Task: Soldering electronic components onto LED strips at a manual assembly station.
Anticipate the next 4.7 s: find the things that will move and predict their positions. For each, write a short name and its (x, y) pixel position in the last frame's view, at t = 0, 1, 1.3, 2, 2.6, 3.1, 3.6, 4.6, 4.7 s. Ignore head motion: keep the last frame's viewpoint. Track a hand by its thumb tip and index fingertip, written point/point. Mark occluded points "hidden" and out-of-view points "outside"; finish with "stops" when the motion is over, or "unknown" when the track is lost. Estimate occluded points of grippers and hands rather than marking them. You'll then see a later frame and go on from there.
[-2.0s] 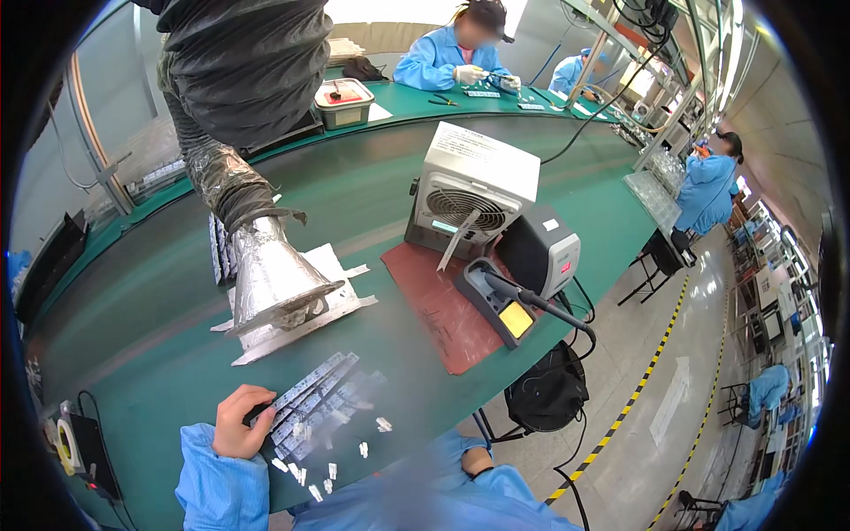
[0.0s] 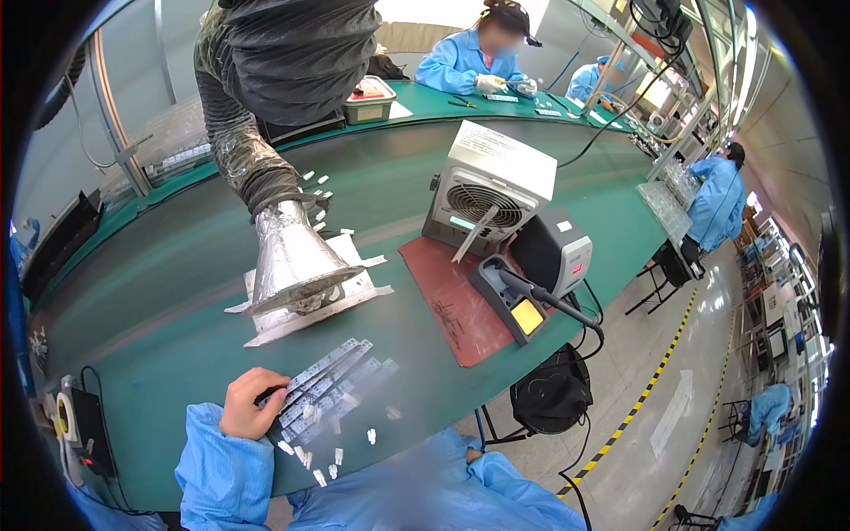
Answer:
right hand: (454, 452)/(453, 446) (456, 455)/(457, 450) (443, 443)/(445, 439) (488, 470)/(492, 469) (568, 502)/(551, 504) (587, 502)/(571, 502) (601, 512)/(593, 511) outside/(639, 530) (648, 482)/(680, 475)

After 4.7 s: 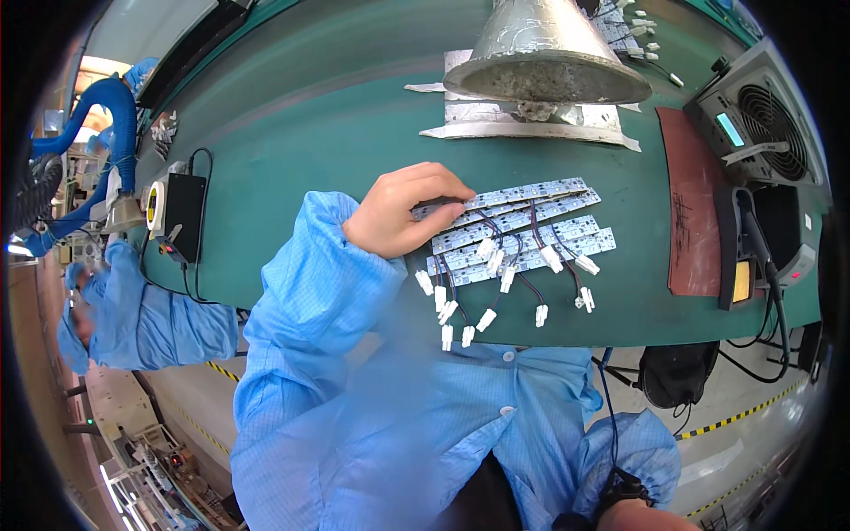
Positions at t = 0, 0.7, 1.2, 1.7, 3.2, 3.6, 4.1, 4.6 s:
black soldering iron: (758, 243) (758, 243) (758, 243) (797, 388) (590, 243) (586, 242) (634, 231) (650, 222)
white LED strip with connectors: (507, 195) (507, 197) (532, 228) (530, 180) hidden hidden (542, 185) (537, 184)
left hand: (454, 207)/(467, 195) (460, 216)/(472, 182) (497, 243)/(515, 216) (495, 200)/(510, 165) unknown

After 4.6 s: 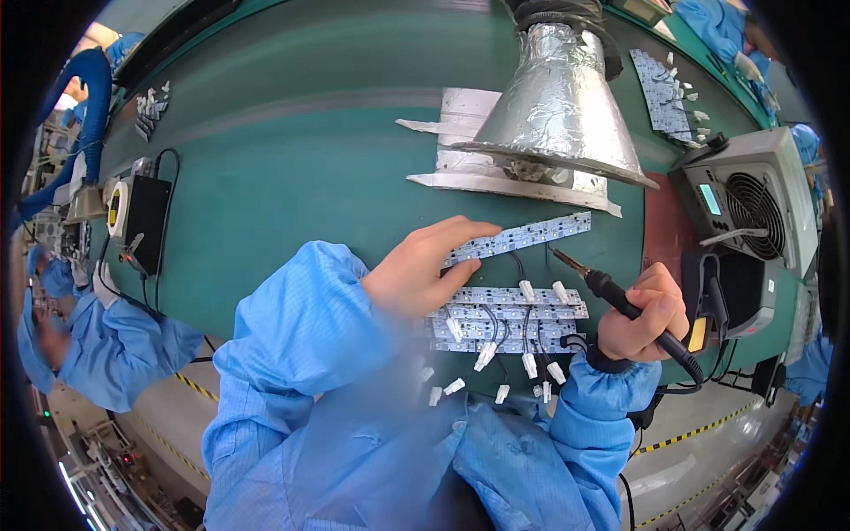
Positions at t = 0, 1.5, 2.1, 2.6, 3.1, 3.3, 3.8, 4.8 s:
black soldering iron: (624, 303) (661, 283) (640, 275) (635, 272) (633, 272) (631, 272) (691, 270) (692, 354)
white LED strip with connectors: (515, 238) (508, 237) (489, 233) (488, 232) (488, 232) (488, 231) (492, 223) (575, 354)
left hand: (471, 265)/(493, 233) (465, 263)/(486, 227) (435, 259)/(461, 229) (434, 258)/(460, 228) (433, 259)/(460, 228) (432, 260)/(460, 227) (458, 251)/(468, 213) (543, 373)/(582, 365)
right hand: (663, 290)/(637, 300) (709, 277)/(678, 298) (685, 263)/(653, 278) (677, 257)/(645, 271) (675, 256)/(644, 270) (675, 256)/(645, 270) (739, 287)/(699, 271) (622, 395)/(646, 388)

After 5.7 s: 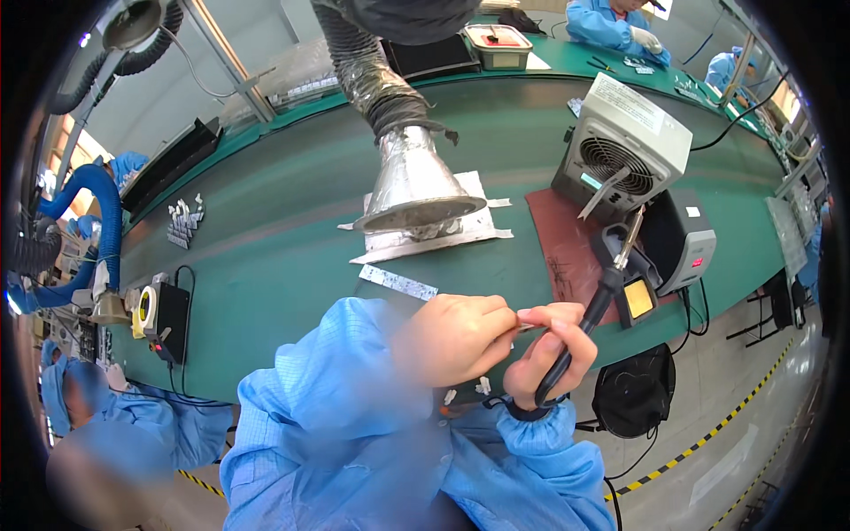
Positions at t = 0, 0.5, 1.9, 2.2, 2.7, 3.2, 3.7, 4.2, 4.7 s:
black soldering iron: (600, 299) (587, 339) (626, 307) (551, 266) (530, 262) (547, 256) (448, 309) (439, 311) (436, 311)
white LED strip with connectors: (398, 281) hidden (382, 281) (314, 256) (295, 262) stops
white LED strip with connectors: (429, 320) (429, 320) (429, 320) (429, 320) (429, 320) (393, 287) (422, 287) stops
short LED strip segment: (521, 325) (511, 100) (498, 97) stops
left hand: (506, 340)/(515, 323) (488, 91)/(479, 97) (368, 297)/(369, 279) (314, 278)/(308, 267) (327, 301)/(326, 272) (367, 310)/(366, 293) (396, 312)/(400, 284) stops
right hand: (553, 337)/(564, 319) (553, 365)/(559, 357) (687, 306)/(651, 314) (599, 235)/(571, 269) (565, 233)/(542, 261) (587, 231)/(561, 260) (472, 304)/(470, 312) (461, 301)/(456, 310) (456, 303)/(455, 310)

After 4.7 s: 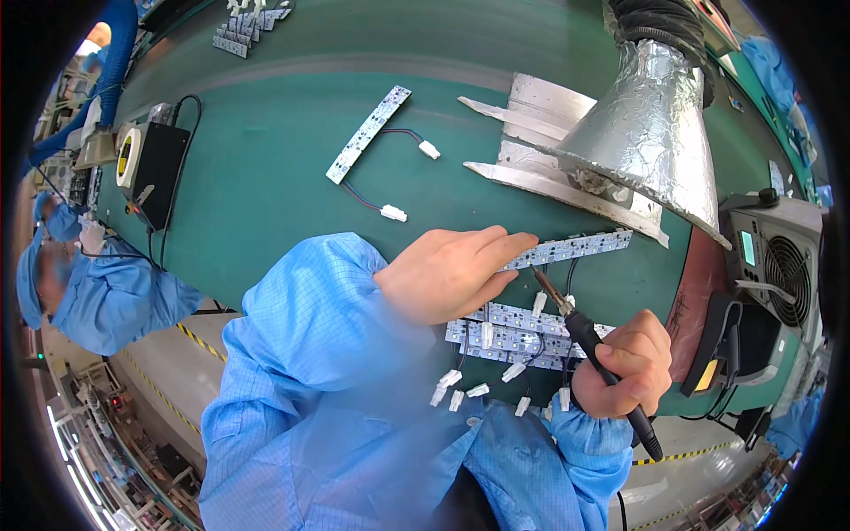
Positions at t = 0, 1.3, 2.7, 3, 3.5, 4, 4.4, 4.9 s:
black soldering iron: (592, 348) (644, 328) (678, 311) (678, 311) (676, 309) (694, 315) (701, 310) (687, 293)
white LED strip with connectors: (547, 252) (565, 251) (579, 252) (578, 251) (582, 250) (583, 252) (539, 278) (497, 188)
left hand: (506, 279)/(534, 239) (498, 276)/(526, 239) (494, 272)/(521, 237) (495, 272)/(522, 237) (495, 271)/(522, 237) (495, 271)/(520, 238) (449, 271)/(462, 238) (408, 176)/(400, 140)
right hand: (639, 379)/(608, 351) (690, 335)/(653, 330) (724, 311)/(685, 314) (724, 311)/(685, 314) (724, 312)/(684, 312) (739, 324)/(702, 328) (740, 318)/(712, 321) (734, 310)/(705, 307)

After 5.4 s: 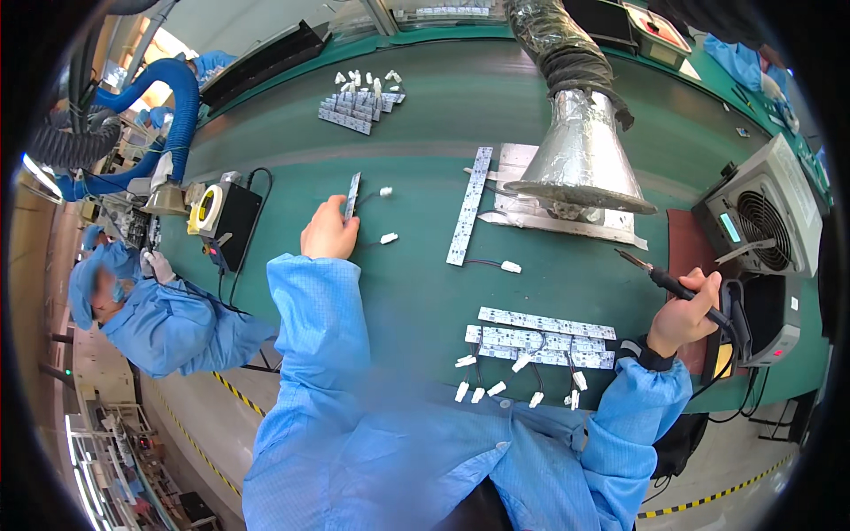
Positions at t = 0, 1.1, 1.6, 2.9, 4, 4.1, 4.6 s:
black soldering iron: (673, 285) (677, 291) (682, 295) (583, 320) (630, 303) stops
white LED strip with connectors: (547, 323) (554, 323) (555, 263) stops
left hand: (356, 220)/(342, 201) (514, 335)/(526, 303) (527, 294)/(536, 271) (518, 293)/(538, 264) stops
right hand: (714, 277)/(687, 289) (714, 276)/(686, 290) (726, 295)/(695, 311) (613, 319)/(599, 326) (664, 293)/(640, 306) stops

